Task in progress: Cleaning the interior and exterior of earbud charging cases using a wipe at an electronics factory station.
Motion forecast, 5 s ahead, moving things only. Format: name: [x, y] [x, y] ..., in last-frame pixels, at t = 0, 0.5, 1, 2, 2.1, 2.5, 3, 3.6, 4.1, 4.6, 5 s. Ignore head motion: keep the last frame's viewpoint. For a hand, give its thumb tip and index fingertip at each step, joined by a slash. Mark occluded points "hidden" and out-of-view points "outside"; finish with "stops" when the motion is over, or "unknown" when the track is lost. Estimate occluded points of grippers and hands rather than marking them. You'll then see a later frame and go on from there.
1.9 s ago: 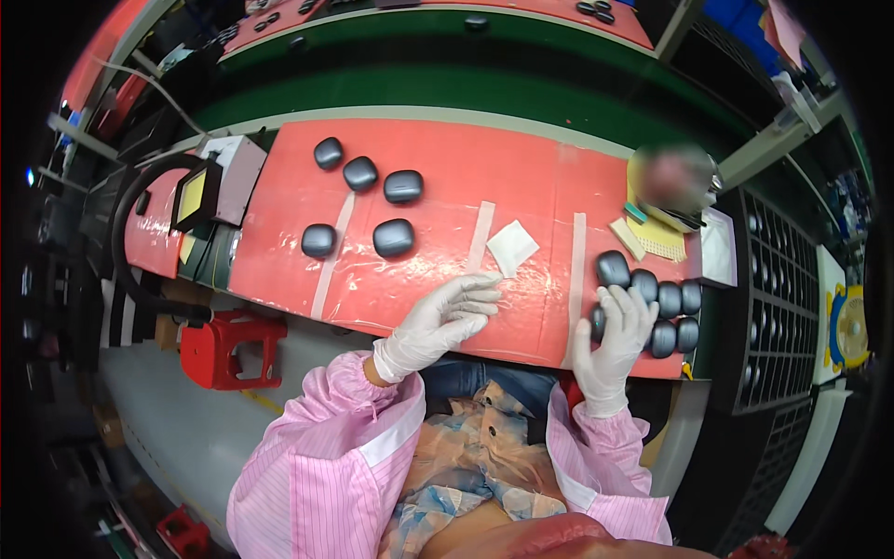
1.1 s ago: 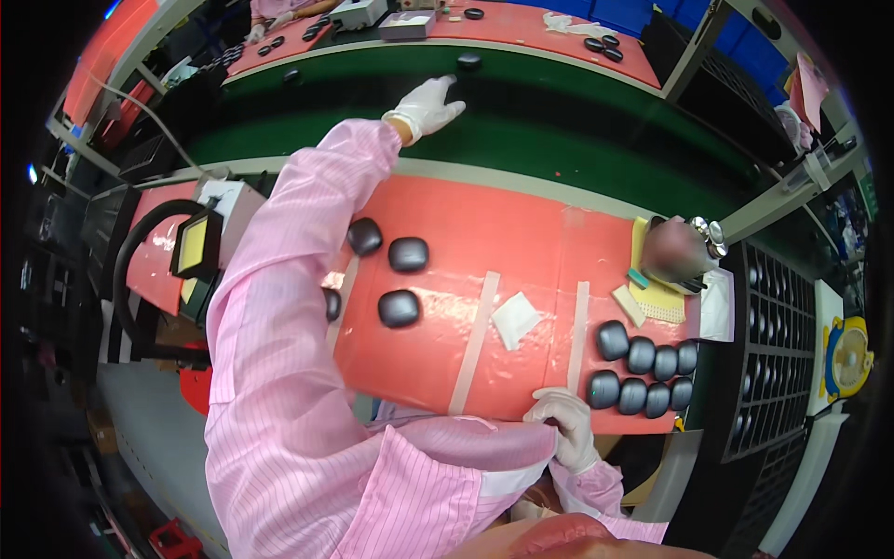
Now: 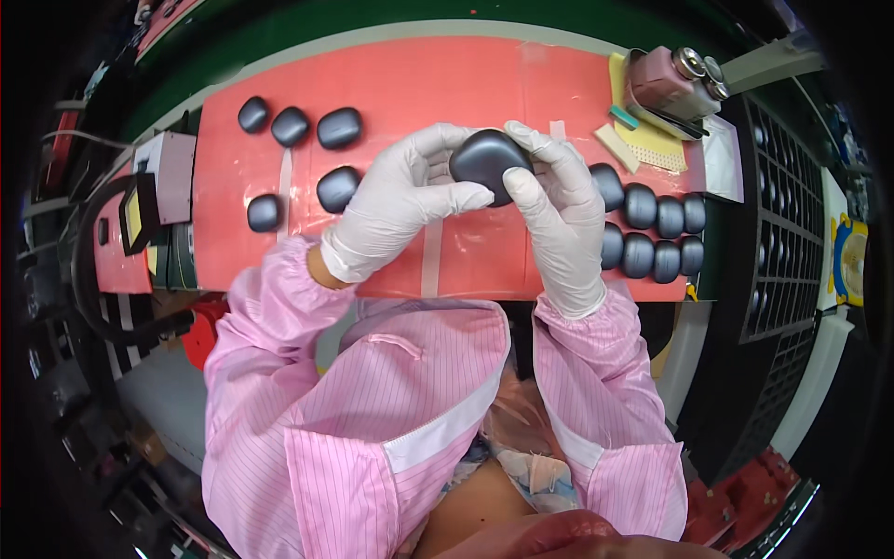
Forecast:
dark gray earbud charging case: [490, 166] [465, 267] [348, 328] [241, 341] [258, 345] [313, 337] [339, 310] [378, 283] [384, 289] [395, 284] [416, 271]
white cleaning wipe: [477, 178] [477, 178] [460, 174] [379, 243] [319, 302] [392, 252] [600, 103] [433, 244] [445, 233] [436, 273] [452, 253]
left hand: [488, 206]/[493, 141] [482, 280]/[475, 232] [362, 297]/[415, 270] [221, 298]/[270, 265] [242, 283]/[294, 259] [297, 262]/[372, 255] [313, 244]/[382, 246] [367, 223]/[423, 229] [378, 227]/[427, 238] [387, 223]/[428, 237] [406, 205]/[448, 224]
right hand: [514, 174]/[509, 134] [518, 231]/[494, 206] [460, 202]/[456, 174] [392, 264]/[377, 256] [354, 299]/[322, 300] [410, 271]/[379, 270] [602, 124]/[606, 112] [483, 233]/[449, 223] [457, 251]/[432, 248] [454, 272]/[432, 275] [465, 258]/[449, 253]

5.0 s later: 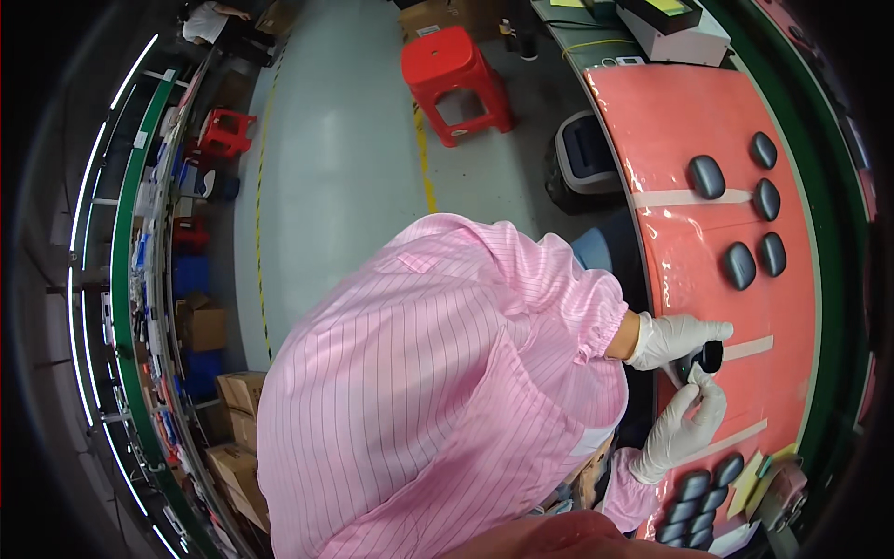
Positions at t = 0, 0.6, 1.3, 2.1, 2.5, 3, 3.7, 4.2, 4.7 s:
dark gray earbud charging case: [700, 359] [700, 361] [699, 357] [692, 353] [703, 348] [698, 337] [700, 357] stops
white cleaning wipe: [697, 376] [697, 377] [703, 381] [703, 365] [732, 414] [727, 413] [740, 404] stops
small beige cleaning block: [747, 471] [747, 471] [747, 471] [747, 471] [747, 471] [747, 471] [713, 382] [720, 374] [731, 381]
left hand: [728, 327]/[711, 363] [731, 327]/[713, 363] [729, 325]/[711, 363] [723, 318]/[709, 356] [736, 303]/[722, 367] [728, 298]/[717, 359] [729, 316]/[719, 367] [726, 323]/[714, 368] [731, 323]/[715, 372]
right hand: [693, 387]/[698, 374] [697, 389]/[701, 376] [700, 385]/[706, 377] [689, 383]/[700, 360] [713, 418]/[729, 410] [719, 434]/[733, 423] [707, 397]/[720, 389] [698, 379]/[707, 373] [709, 387]/[716, 381]

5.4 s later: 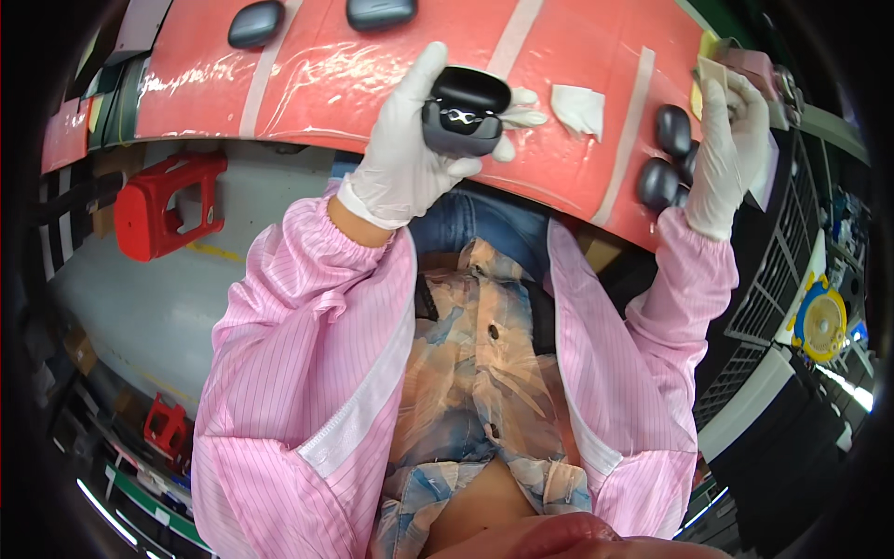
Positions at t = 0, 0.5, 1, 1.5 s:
dark gray earbud charging case: [465, 112] [234, 163] [166, 172] [274, 143]
white cleaning wipe: [577, 110] [553, 102] [549, 115] [316, 149]
small beige cleaning block: [712, 73] [689, 108] stops
left hand: [431, 46]/[509, 96] [197, 160]/[229, 141] [140, 185]/[164, 150] [222, 184]/[312, 61]
right hand: [704, 80]/[710, 71] [565, 120]/[560, 92] [561, 125]/[550, 102] [367, 138]/[342, 131]

